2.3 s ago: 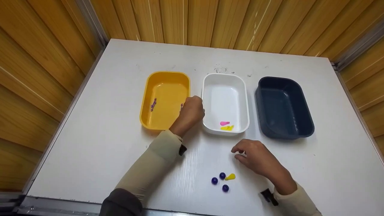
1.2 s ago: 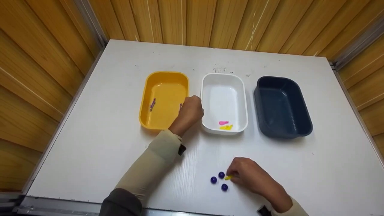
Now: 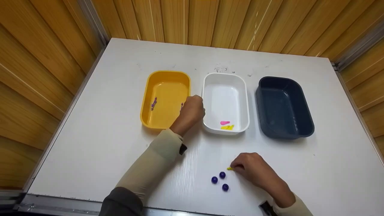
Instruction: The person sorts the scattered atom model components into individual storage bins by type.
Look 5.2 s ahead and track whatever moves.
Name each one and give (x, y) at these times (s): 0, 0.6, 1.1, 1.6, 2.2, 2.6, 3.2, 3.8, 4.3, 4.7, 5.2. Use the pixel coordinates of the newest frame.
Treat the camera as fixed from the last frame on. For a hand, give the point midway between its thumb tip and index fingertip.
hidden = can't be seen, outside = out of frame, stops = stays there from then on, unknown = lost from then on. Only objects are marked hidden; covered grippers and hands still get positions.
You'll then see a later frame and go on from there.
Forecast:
yellow teardrop-shaped model piece: (230, 169) (233, 137) (232, 126) stops
dark purple atom ball: (214, 179) (214, 179) (214, 179) (214, 179) (214, 179) (214, 179) hidden hidden hidden (224, 163) (242, 148)
left hand: (204, 110) (205, 111) (204, 110) (204, 110) (210, 109) (220, 137) (223, 181) (221, 185) (219, 183) (230, 165) (248, 150)
right hand: (235, 170) (240, 140) (240, 129) (244, 130) (274, 123) (307, 117) (316, 123) stops

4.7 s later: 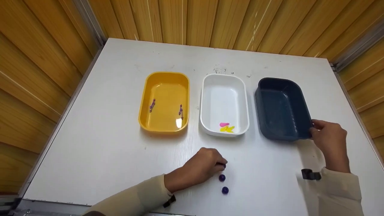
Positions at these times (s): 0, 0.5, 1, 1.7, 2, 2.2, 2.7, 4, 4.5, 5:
dark purple atom ball: (224, 166) (241, 151) (260, 137) (274, 130) (275, 131) (276, 131) (279, 133) hidden hidden hidden
dark purple atom ball: (222, 178) (222, 178) (222, 178) (222, 178) (222, 178) (222, 178) (222, 178) (222, 178) (227, 174) (232, 170)
left hand: (230, 168) (248, 152) (266, 139) (281, 131) (281, 131) (279, 130) (272, 140) (227, 183) (226, 183) (231, 179)

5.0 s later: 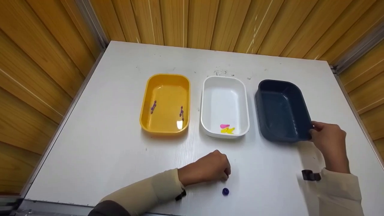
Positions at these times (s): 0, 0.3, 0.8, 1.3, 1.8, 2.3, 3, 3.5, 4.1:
dark purple atom ball: (233, 171) (236, 169) (253, 155) hidden hidden hidden (271, 118) hidden hidden
left hand: (231, 180) (241, 173) (257, 158) (270, 140) (277, 133) (279, 131) (272, 135) (263, 154) (234, 189)

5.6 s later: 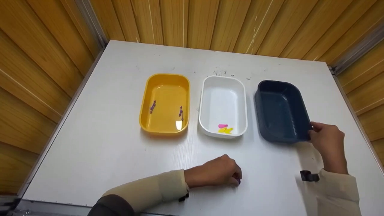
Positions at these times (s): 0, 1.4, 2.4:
dark purple atom ball: (239, 181) (273, 135) hidden
left hand: (243, 185) (279, 139) (282, 136)

